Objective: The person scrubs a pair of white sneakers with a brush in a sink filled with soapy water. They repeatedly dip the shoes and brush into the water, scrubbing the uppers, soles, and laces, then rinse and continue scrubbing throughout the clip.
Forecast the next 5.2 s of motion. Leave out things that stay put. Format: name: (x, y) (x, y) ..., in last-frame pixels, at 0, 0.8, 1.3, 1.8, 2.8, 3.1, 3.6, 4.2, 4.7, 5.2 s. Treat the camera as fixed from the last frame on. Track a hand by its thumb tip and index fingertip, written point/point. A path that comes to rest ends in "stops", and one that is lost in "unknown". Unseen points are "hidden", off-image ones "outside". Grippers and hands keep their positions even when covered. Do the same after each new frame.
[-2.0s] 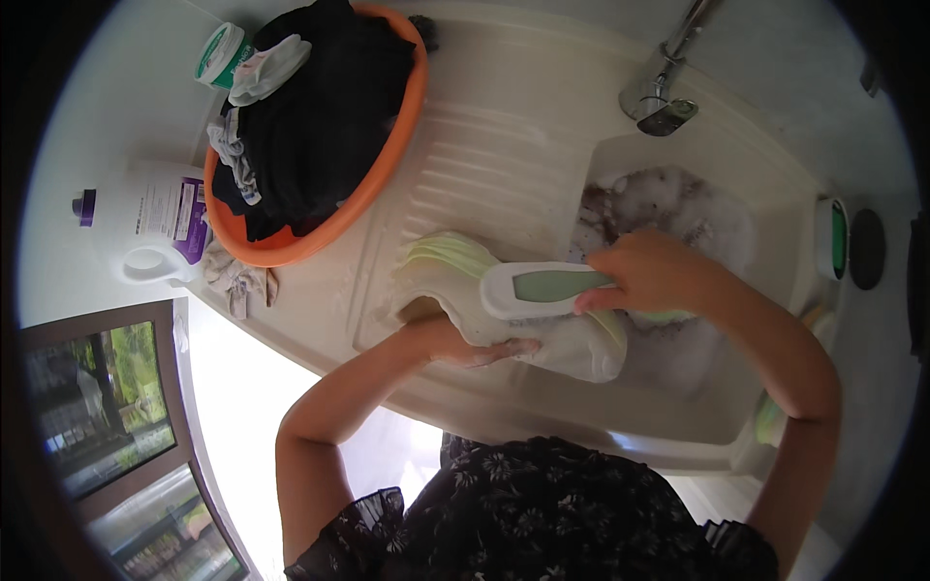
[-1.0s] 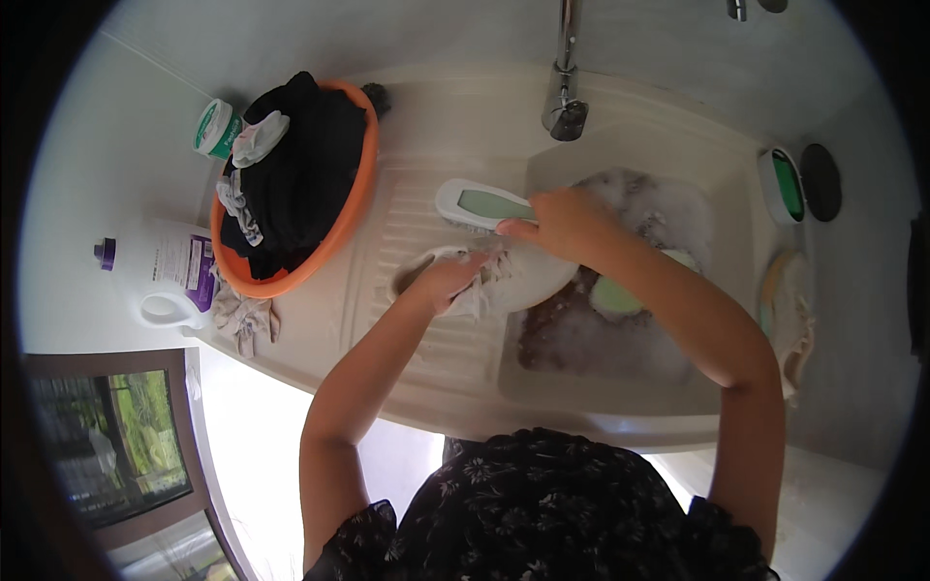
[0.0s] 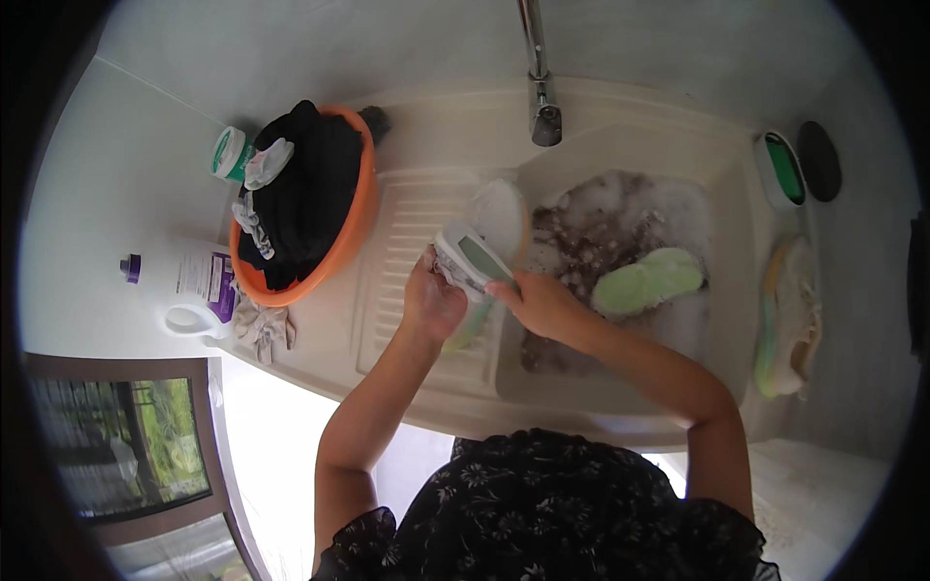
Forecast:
white sneaker with green sole: (485, 261) (476, 269) (455, 272) (441, 271) (440, 264) (437, 264) (431, 263) (447, 276) (454, 266) (433, 249)
white and green scrub brush: (477, 261) (522, 201) (495, 186) (489, 262) (519, 270) (525, 289) (512, 280) (543, 255) (519, 244) (510, 262)
left hand: (437, 249)/(460, 236) (473, 286)/(475, 283) (439, 293)/(442, 298) (434, 281)/(436, 276) (439, 268)/(439, 256) (438, 271)/(439, 261) (446, 268)/(452, 263) (443, 282)/(447, 278) (443, 237)/(457, 237) (444, 217)/(460, 214)
right hand: (494, 284)/(523, 292) (529, 229)/(554, 239) (496, 214)/(510, 244) (510, 292)/(539, 299) (534, 315)/(560, 318) (540, 321)/(567, 324) (534, 315)/(561, 319) (547, 269)/(565, 290) (529, 277)/(540, 294) (514, 286)/(536, 291)

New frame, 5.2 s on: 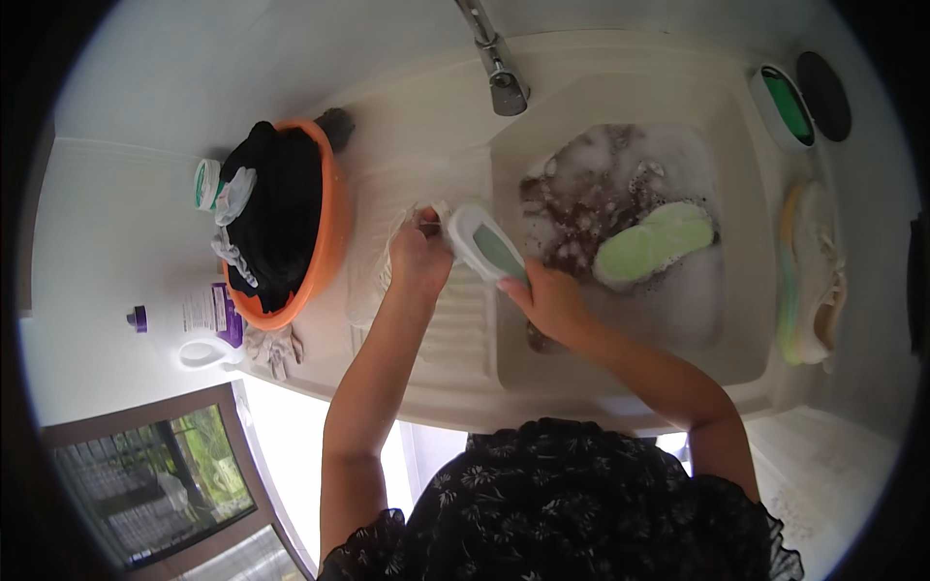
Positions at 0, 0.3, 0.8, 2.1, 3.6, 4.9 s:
white sneaker with green sole: (411, 247) (393, 270) (413, 271) (445, 280) (449, 291) (425, 282)
white and green scrub brush: (491, 248) (479, 255) (451, 186) (486, 177) (474, 231) (459, 184)
left hand: (418, 212)/(433, 205) (403, 213)/(427, 207) (408, 207)/(437, 201) (439, 242)/(448, 222) (375, 208)/(448, 207) (403, 251)/(410, 237)
right hand: (497, 274)/(525, 274) (495, 269)/(533, 263) (470, 225)/(516, 217) (493, 214)/(512, 231) (490, 263)/(520, 254) (465, 208)/(485, 227)

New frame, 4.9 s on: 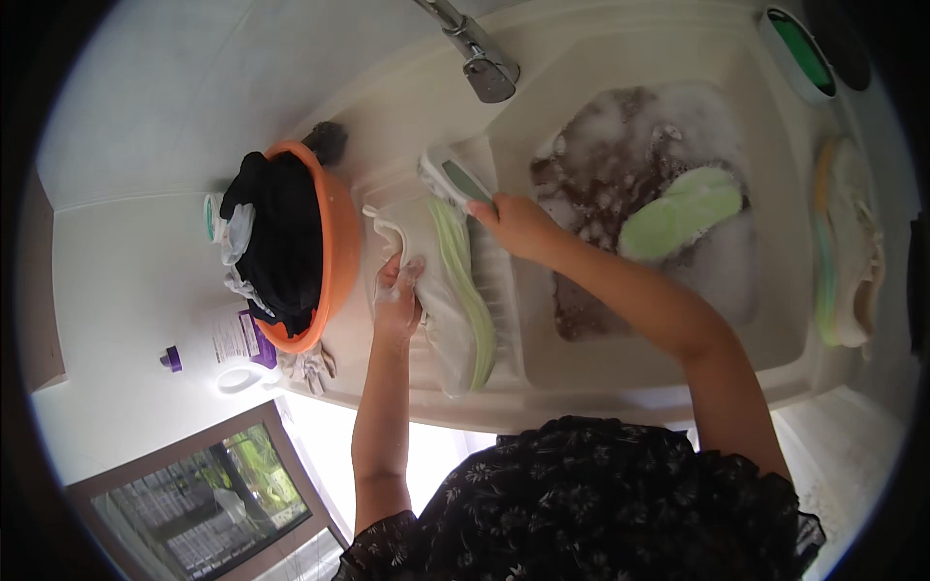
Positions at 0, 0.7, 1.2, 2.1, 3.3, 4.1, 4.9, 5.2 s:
white sneaker with green sole: (440, 288) (438, 290) (454, 291) (465, 292) (470, 276) (482, 285) (464, 292) (479, 291)
white and green scrub brush: (461, 182) (466, 223) (490, 225) (541, 281) (557, 214) (536, 229) (482, 255) (492, 262)
left hand: (413, 260)/(419, 243) (402, 261)/(409, 248) (408, 264)/(418, 260) (437, 254)/(437, 258) (482, 318)/(480, 293) (504, 312)/(506, 297) (503, 307)/(502, 287) (488, 308)/(499, 295)
right hand: (470, 207)/(496, 221) (486, 251)/(504, 263) (511, 255)/(533, 264) (561, 293)/(593, 309) (579, 252)/(618, 249) (551, 271)/(595, 263) (506, 288)/(553, 251) (527, 278)/(546, 217)

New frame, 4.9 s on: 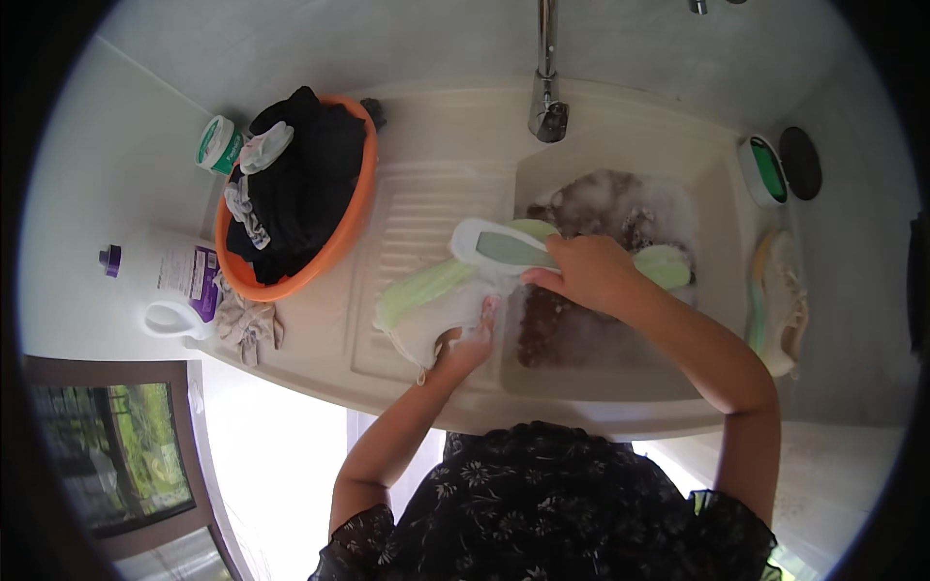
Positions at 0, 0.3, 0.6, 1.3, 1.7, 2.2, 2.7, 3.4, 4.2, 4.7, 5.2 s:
white sneaker with green sole: (453, 290) (466, 294) (468, 294) (474, 307) (471, 288) (482, 261) (488, 247) (477, 263) (477, 263) (470, 260) (499, 237)
white and green scrub brush: (506, 248) (519, 252) (537, 251) (442, 261) (448, 289) (505, 242) (540, 181) (519, 221) (519, 223) (515, 226) (479, 261)
left hand: (488, 312)/(489, 296) (471, 312)/(484, 303) (484, 324)/(492, 308) (489, 327)/(495, 310) (488, 316)/(492, 303) (443, 259)/(460, 239) (432, 221)/(474, 219) (430, 299)/(432, 280) (429, 277)/(448, 277) (421, 245)/(453, 240) (402, 235)/(466, 223)
right hand: (524, 278)/(561, 262) (550, 269)/(571, 230) (553, 268)/(573, 227) (469, 276)/(509, 257) (489, 304)/(520, 272) (525, 263)/(558, 254) (541, 214)/(567, 218) (530, 250)/(556, 254) (529, 253)/(557, 253) (526, 256)/(548, 260) (503, 292)/(531, 290)

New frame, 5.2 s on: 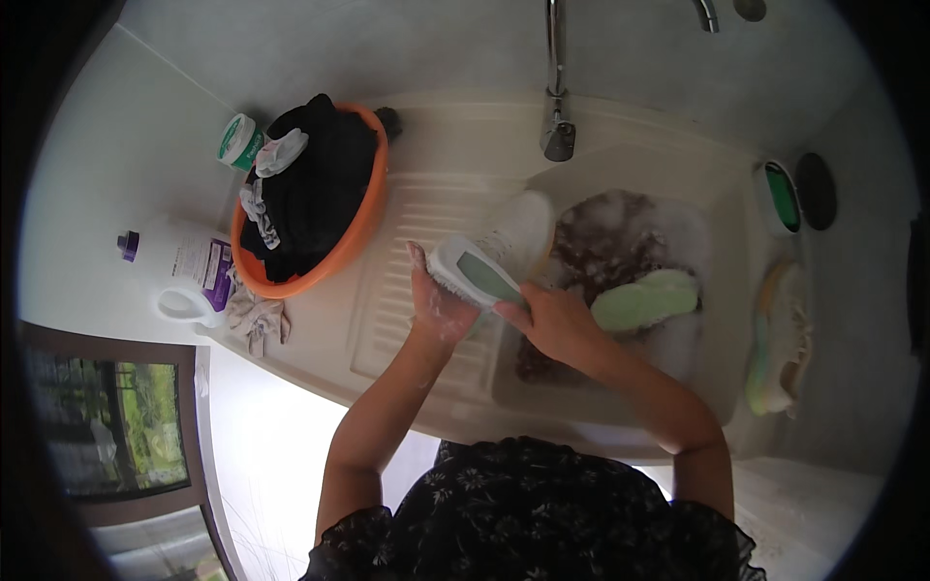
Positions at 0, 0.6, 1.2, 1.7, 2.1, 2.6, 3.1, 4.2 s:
white sneaker with green sole: (501, 253) (496, 261) (507, 268) (510, 268) (519, 263) (496, 264) (492, 273) (485, 276)
white and green scrub brush: (480, 275) (561, 217) (545, 245) (551, 227) (560, 216) (490, 276) (545, 230) (530, 224)
left hand: (407, 244)/(471, 236) (424, 238)/(468, 257) (409, 242)/(476, 244) (440, 235)/(495, 249) (472, 231)/(512, 232) (444, 253)/(472, 249) (439, 257)/(469, 253) (461, 259)/(475, 251)
right hand: (500, 307)/(530, 307) (570, 244)/(601, 247) (557, 275)/(585, 277) (560, 256)/(589, 264) (563, 251)/(593, 259) (507, 302)/(540, 301) (554, 258)/(583, 265) (524, 256)/(560, 256)

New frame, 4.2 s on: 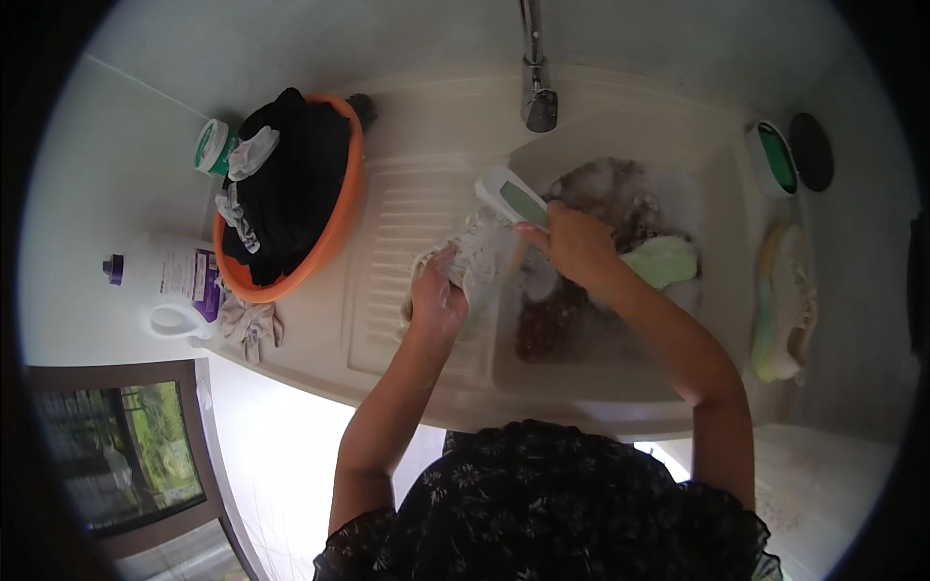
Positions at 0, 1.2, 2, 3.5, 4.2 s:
white and green scrub brush: (516, 200) (446, 245) (514, 210) (541, 168) (519, 190)
left hand: (447, 243)/(462, 234) (383, 250)/(439, 234) (373, 246)/(442, 231) (394, 215)/(447, 219) (409, 219)/(449, 225)
right hand: (512, 235)/(550, 232) (464, 272)/(504, 260) (520, 242)/(553, 237) (542, 201)/(563, 206) (524, 218)/(522, 237)

